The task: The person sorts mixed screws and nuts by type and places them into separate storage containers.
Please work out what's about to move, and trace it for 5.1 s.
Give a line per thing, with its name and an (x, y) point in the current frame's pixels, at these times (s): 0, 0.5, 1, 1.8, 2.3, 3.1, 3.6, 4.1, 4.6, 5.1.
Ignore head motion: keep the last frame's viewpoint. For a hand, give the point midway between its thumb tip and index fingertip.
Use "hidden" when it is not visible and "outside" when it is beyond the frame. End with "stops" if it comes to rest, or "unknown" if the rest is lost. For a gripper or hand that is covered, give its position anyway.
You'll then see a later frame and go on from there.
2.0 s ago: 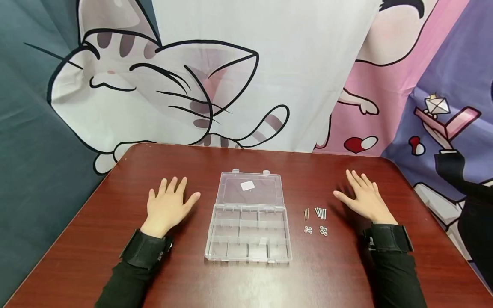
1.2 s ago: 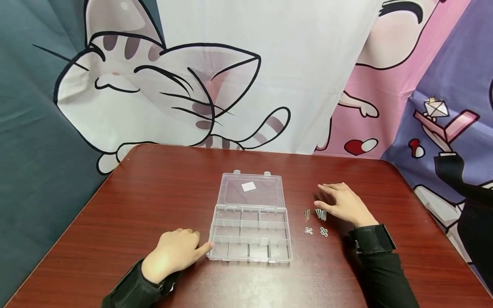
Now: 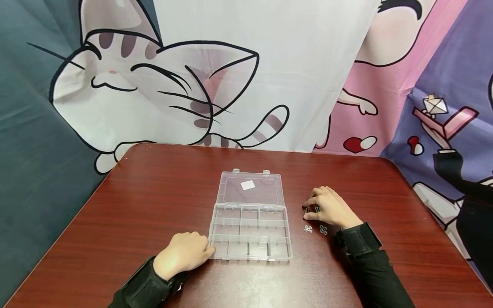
thin dark screw: (304, 211) (304, 211) (304, 211) (304, 211) (305, 211) (283, 201) (264, 207) (264, 209) (265, 213) (265, 213)
right hand: (298, 213) (298, 214) (298, 214) (299, 215) (300, 211) (278, 204) (259, 206) (257, 205) (256, 201) (278, 200)

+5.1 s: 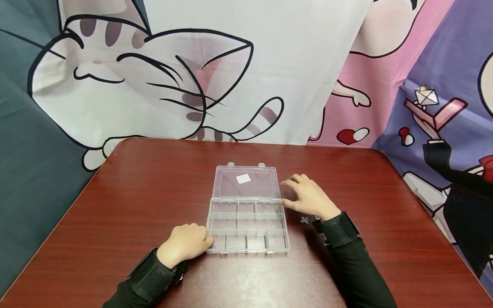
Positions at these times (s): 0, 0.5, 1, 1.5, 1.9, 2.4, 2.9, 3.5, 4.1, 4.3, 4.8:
thin dark screw: hidden (303, 204) (303, 204) (303, 204) (301, 203) (301, 202) (301, 202) (297, 194) (277, 193) (269, 195) (263, 201)
right hand: (274, 194) (292, 198) (298, 204) (299, 206) (297, 206) (299, 208) (300, 207) (295, 198) (275, 197) (268, 199) (262, 203)

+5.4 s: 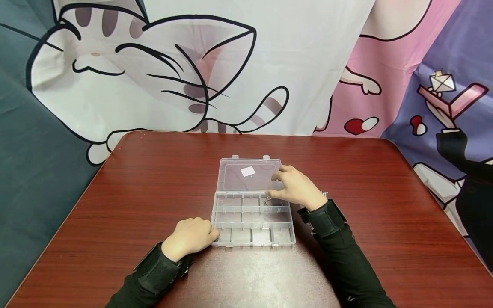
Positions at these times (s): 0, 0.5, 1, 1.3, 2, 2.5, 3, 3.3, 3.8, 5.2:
thin dark screw: hidden hidden (315, 198) (315, 198) (315, 198) (315, 198) (313, 197) (310, 197) (309, 198) (271, 203)
right hand: (264, 187) (270, 183) (287, 176) (297, 175) (312, 192) (311, 196) (311, 195) (307, 194) (305, 194) (270, 203)

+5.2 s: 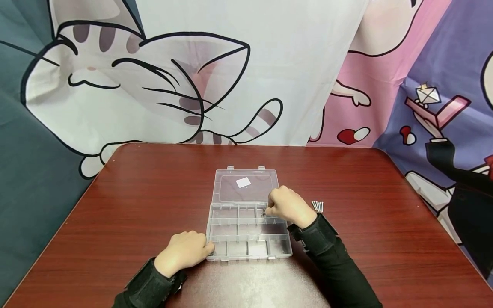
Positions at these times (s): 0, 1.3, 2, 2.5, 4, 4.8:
silver bolt: (314, 206) (314, 206) (314, 206) (314, 206) (306, 198) (271, 196)
right hand: (265, 213) (278, 193) (305, 193) (310, 202) (303, 197) (269, 196)

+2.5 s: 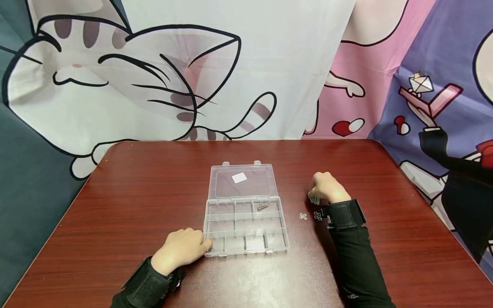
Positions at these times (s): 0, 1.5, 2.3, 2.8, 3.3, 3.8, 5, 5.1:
silver bolt: (310, 198) (302, 192) (267, 191) (246, 199) (239, 204) (241, 209) stops
right hand: (306, 196) (299, 191) (265, 192) (246, 197) (234, 200) (231, 198) (266, 187) (270, 187)

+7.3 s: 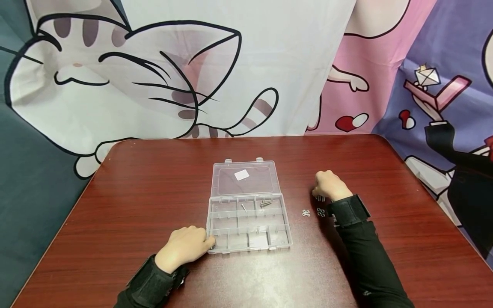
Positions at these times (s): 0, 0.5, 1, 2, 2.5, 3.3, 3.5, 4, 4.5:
silver bolt: (315, 194) (313, 194) (311, 191) (290, 183) (269, 185) (245, 196) (241, 198) (241, 200) (242, 205)
right hand: (312, 192) (309, 191) (309, 188) (289, 180) (267, 184) (244, 191) (239, 193) (239, 194) (234, 195)

